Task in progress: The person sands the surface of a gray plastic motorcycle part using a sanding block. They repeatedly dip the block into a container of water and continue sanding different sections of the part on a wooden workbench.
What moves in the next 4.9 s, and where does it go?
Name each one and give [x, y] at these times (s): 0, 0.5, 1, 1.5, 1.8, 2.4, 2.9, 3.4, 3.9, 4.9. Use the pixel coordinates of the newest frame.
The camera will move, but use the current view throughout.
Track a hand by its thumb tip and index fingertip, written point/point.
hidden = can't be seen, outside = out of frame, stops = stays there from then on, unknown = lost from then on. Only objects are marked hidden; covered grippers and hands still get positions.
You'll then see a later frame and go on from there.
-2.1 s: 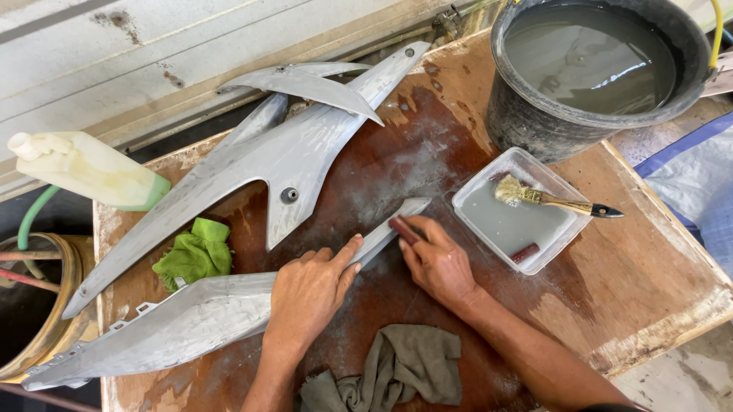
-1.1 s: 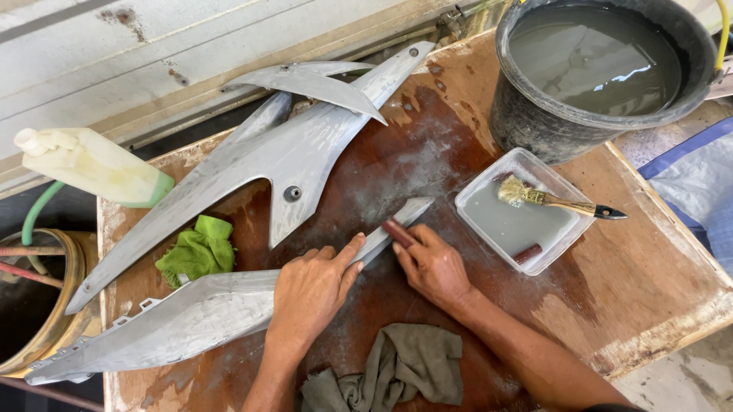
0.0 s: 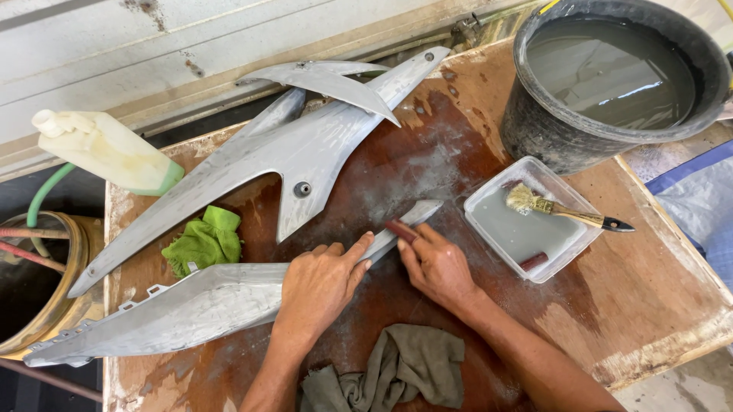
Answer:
dark red sanding block: [403, 231] [423, 221] [432, 217] [444, 214] [444, 216] [446, 211] [429, 220] [430, 215] [432, 212] [410, 227]
right hand: [403, 246]/[394, 224] [423, 234]/[428, 232] [430, 229]/[433, 226] [440, 227]/[446, 236] [439, 229]/[445, 240] [441, 224]/[447, 239] [427, 236]/[430, 231] [429, 229]/[428, 229] [431, 223]/[440, 242] [406, 238]/[422, 260]

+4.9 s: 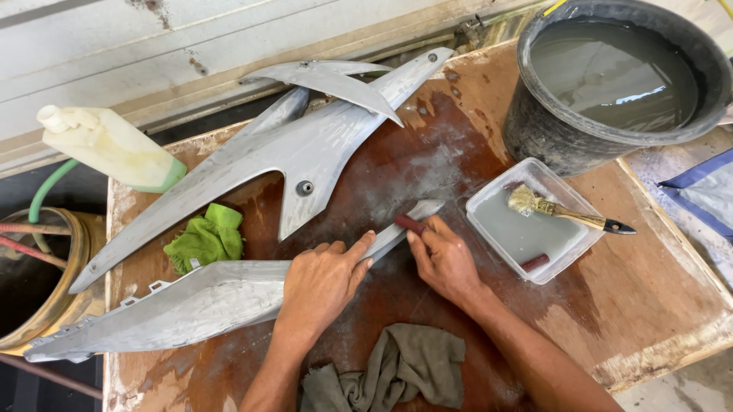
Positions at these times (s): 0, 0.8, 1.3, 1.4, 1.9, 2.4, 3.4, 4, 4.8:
dark red sanding block: [411, 225] [400, 242] [404, 242] [417, 230] [416, 227] [410, 230] [430, 216] [392, 241] [387, 241]
left hand: [365, 261]/[371, 237] [364, 262]/[367, 241] [363, 262]/[367, 242] [363, 263]/[366, 244] [363, 262]/[366, 242] [363, 262]/[365, 242] [363, 264]/[365, 245] [360, 264]/[362, 242] [361, 264]/[357, 249]
right hand: [407, 237]/[423, 259] [395, 255]/[403, 271] [399, 253]/[407, 267] [415, 242]/[424, 256] [410, 241]/[419, 253] [406, 246]/[411, 254] [425, 230]/[436, 243] [387, 255]/[398, 271] [381, 252]/[396, 271]

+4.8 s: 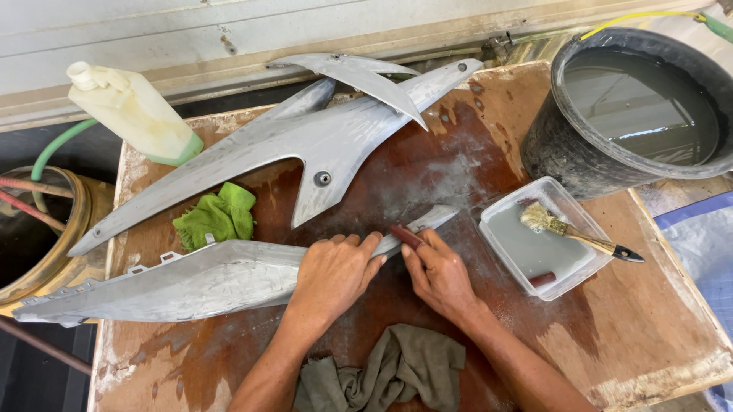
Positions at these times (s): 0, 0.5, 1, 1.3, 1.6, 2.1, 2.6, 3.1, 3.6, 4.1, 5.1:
dark red sanding block: [407, 238] [404, 242] [413, 238] [421, 233] [412, 240] [430, 228] [441, 219] [448, 224] [441, 228] [432, 236] [430, 234]
left hand: [378, 257]/[373, 242] [377, 259]/[372, 243] [376, 259]/[373, 244] [377, 256]/[374, 241] [377, 256]/[375, 240] [379, 257]/[376, 240] [378, 257]/[376, 240] [378, 257]/[386, 234] stops
right hand: [400, 248]/[412, 268] [398, 255]/[407, 270] [406, 252]/[411, 265] [414, 248]/[420, 257] [406, 256]/[409, 256] [427, 241]/[433, 253] [437, 232]/[444, 246] [442, 232]/[448, 248] [433, 237]/[439, 257] [424, 244]/[431, 267] [424, 244]/[429, 263]

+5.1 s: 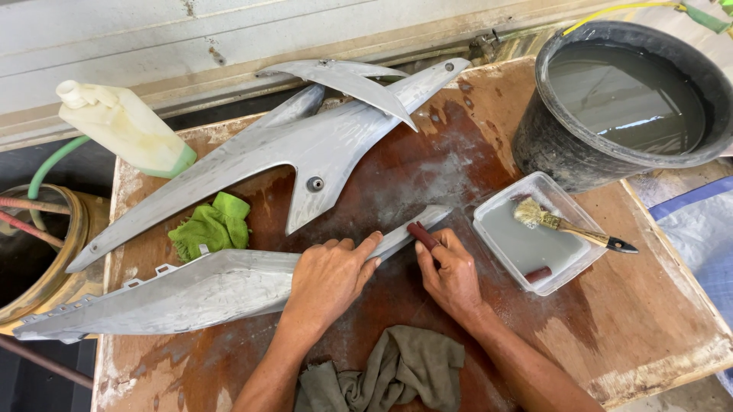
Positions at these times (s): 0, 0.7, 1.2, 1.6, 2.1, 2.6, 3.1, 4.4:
dark red sanding block: [423, 236] [413, 242] [417, 234] [419, 230] [436, 217] [441, 220] [444, 223] [434, 219]
right hand: [417, 245]/[424, 265] [407, 250]/[410, 264] [411, 243]/[420, 259] [413, 238]/[422, 258] [433, 225]/[444, 244] stops

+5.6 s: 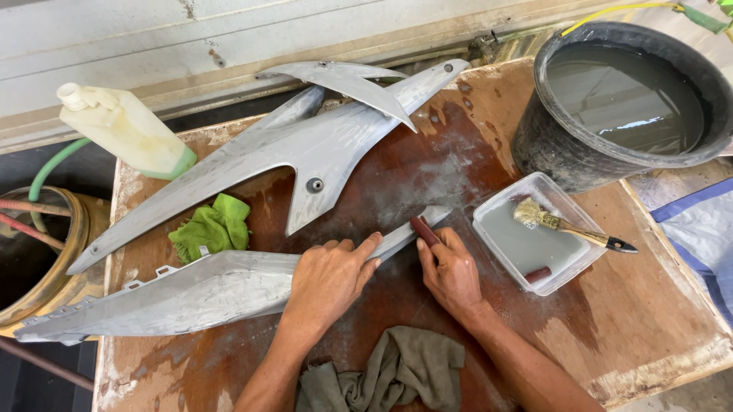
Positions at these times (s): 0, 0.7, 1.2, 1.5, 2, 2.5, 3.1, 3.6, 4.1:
dark red sanding block: [425, 232] [408, 248] [426, 231] [436, 223] [439, 220] [426, 233] [423, 233] [411, 241] [400, 242]
right hand: [417, 241]/[425, 256] [401, 260]/[402, 265] [420, 244]/[428, 258] [430, 235]/[435, 251] [436, 230]/[443, 250] [423, 243]/[431, 267] [420, 242]/[427, 262] [406, 254]/[410, 267] [394, 253]/[404, 271]

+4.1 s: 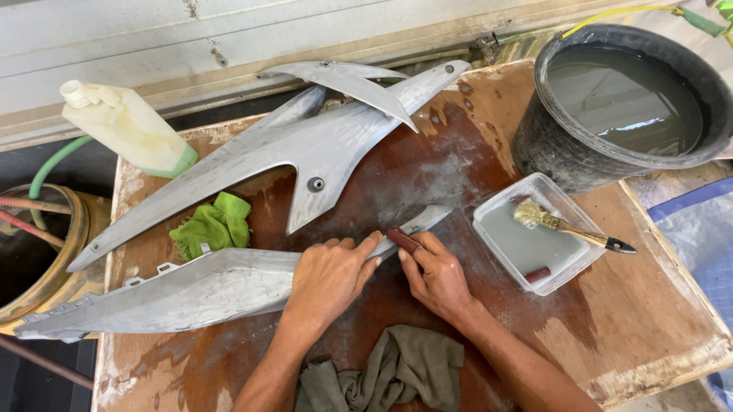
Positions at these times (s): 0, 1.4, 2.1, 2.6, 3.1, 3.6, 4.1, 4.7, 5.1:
dark red sanding block: [403, 241] [437, 218] [440, 220] [443, 219] [440, 220] [440, 221] [437, 223] [432, 222] [430, 221]
right hand: [397, 253]/[407, 271] [434, 230]/[445, 250] [434, 232]/[444, 250] [440, 234]/[441, 226] [439, 235]/[439, 226] [439, 235]/[438, 226] [436, 236]/[433, 226] [426, 240]/[423, 228] [430, 236]/[430, 228]

